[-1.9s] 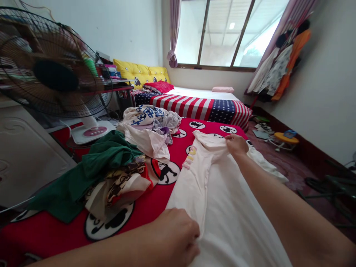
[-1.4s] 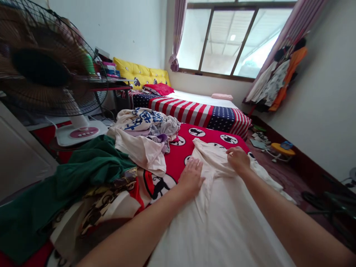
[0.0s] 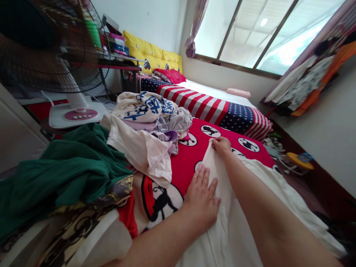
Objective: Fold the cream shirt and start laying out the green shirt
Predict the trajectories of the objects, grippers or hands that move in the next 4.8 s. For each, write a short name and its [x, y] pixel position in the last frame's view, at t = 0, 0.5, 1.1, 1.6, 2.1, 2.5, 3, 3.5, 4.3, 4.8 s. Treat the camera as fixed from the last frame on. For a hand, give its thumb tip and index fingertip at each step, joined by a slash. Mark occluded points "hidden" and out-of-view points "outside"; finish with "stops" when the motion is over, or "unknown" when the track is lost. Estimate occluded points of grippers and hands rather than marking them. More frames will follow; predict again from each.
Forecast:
cream T-shirt with yellow and pink lettering: [234, 208] [247, 225] [246, 227] [248, 232] [246, 230] [242, 221] [241, 219] [238, 218] outside outside
right hand: [215, 140]/[213, 140] [259, 168]/[265, 178] [260, 169]/[261, 171] [253, 190]/[268, 176] [262, 175]/[262, 174] [245, 164]/[248, 169] [219, 145]/[220, 143] [214, 140]/[217, 138] outside unknown

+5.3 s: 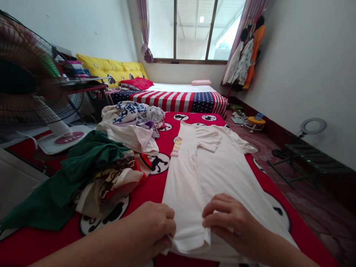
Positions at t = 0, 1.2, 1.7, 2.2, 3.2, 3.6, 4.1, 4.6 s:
cream T-shirt with yellow and pink lettering: [209, 174] [209, 169] [207, 175] [203, 168] [203, 158] [203, 164] [209, 169] [207, 167]
left hand: [166, 241]/[169, 245] [198, 163]/[198, 153] [200, 175]/[186, 151] [188, 145]/[188, 142] [189, 147]/[184, 139] [189, 147]/[185, 139] [194, 152]/[197, 147] [193, 150]/[195, 142]
right hand: [210, 228]/[205, 231] [217, 144]/[214, 145] [190, 157]/[190, 146] [194, 148]/[191, 149] [185, 126]/[189, 121] [200, 134]/[200, 132] [253, 149]/[252, 146] [232, 131]/[230, 127]

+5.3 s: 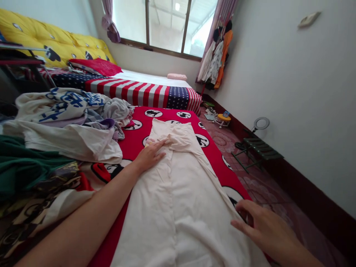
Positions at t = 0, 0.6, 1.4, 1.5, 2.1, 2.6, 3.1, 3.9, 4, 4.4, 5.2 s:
cream T-shirt with yellow and pink lettering: [181, 182] [180, 180] [170, 172] [172, 171] [174, 162] [174, 161] [178, 160] [177, 159] stops
left hand: [165, 153]/[167, 140] [178, 141]/[178, 139] [160, 133]/[161, 131] [161, 136]/[162, 133] [162, 142]/[168, 140] [157, 136]/[161, 130] [163, 138]/[165, 140] [163, 139]/[165, 140] [163, 139]/[165, 140] [164, 139]/[165, 140] [164, 138]/[162, 141]
right hand: [234, 218]/[237, 214] [228, 231]/[221, 221] unknown

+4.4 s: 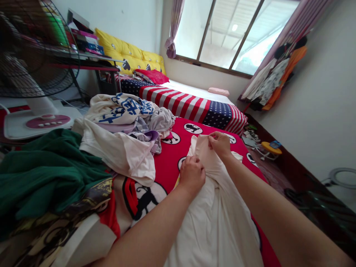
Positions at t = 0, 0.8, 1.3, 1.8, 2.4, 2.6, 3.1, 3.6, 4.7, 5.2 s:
cream T-shirt with yellow and pink lettering: [214, 199] [212, 200] [211, 207] [211, 224] [211, 224] [213, 225] [206, 226] [212, 244] [226, 224] [225, 172]
left hand: [204, 169]/[205, 170] [204, 168]/[201, 171] [200, 167]/[201, 168] [209, 177]/[213, 177] [212, 170]/[215, 167] [235, 195]/[237, 183] [230, 208]/[229, 184] [187, 206]/[193, 209] [201, 199]/[202, 196] [209, 169]/[200, 166]
right hand: [208, 139]/[205, 139] [215, 148]/[212, 149] [233, 166]/[231, 165] [228, 263]/[214, 259] [218, 266]/[207, 255] [232, 259]/[218, 256] [226, 221]/[226, 197] outside [255, 218]/[255, 226] [243, 186]/[241, 178]

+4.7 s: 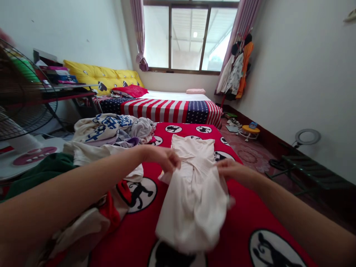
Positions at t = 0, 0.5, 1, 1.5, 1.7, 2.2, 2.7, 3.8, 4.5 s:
cream T-shirt with yellow and pink lettering: [194, 185] [195, 154] [195, 214] [195, 210] [193, 210] [191, 209] [190, 210] [201, 123] [194, 183]
left hand: [174, 174]/[175, 172] [180, 153]/[176, 155] [169, 211]/[167, 208] [177, 172]/[172, 168] [173, 178]/[177, 165] [167, 176]/[163, 162] [170, 171]/[163, 161] [170, 125]/[166, 107] [165, 189]/[169, 184]
right hand: [213, 176]/[214, 181] [210, 160]/[210, 155] [227, 204]/[220, 206] [216, 178]/[218, 176] [219, 177]/[220, 173] [210, 174]/[210, 171] [205, 174]/[211, 169] [233, 128]/[235, 119] [229, 211]/[224, 203]

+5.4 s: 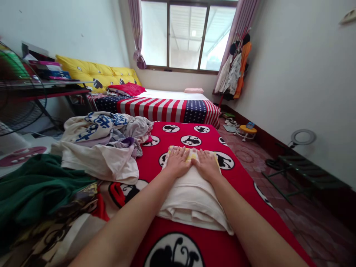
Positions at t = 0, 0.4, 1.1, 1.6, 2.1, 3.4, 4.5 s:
left hand: [194, 159]/[191, 150] [185, 155]/[188, 152] [173, 143]/[170, 144] [178, 145]/[178, 143] [190, 155]/[191, 150] [190, 159]/[187, 150] [189, 162]/[188, 155]
right hand: [194, 155]/[198, 147] [192, 152]/[194, 146] [184, 160]/[185, 153] [184, 159]/[185, 152] [192, 158]/[195, 150] [199, 157]/[202, 151] [203, 155]/[202, 154]

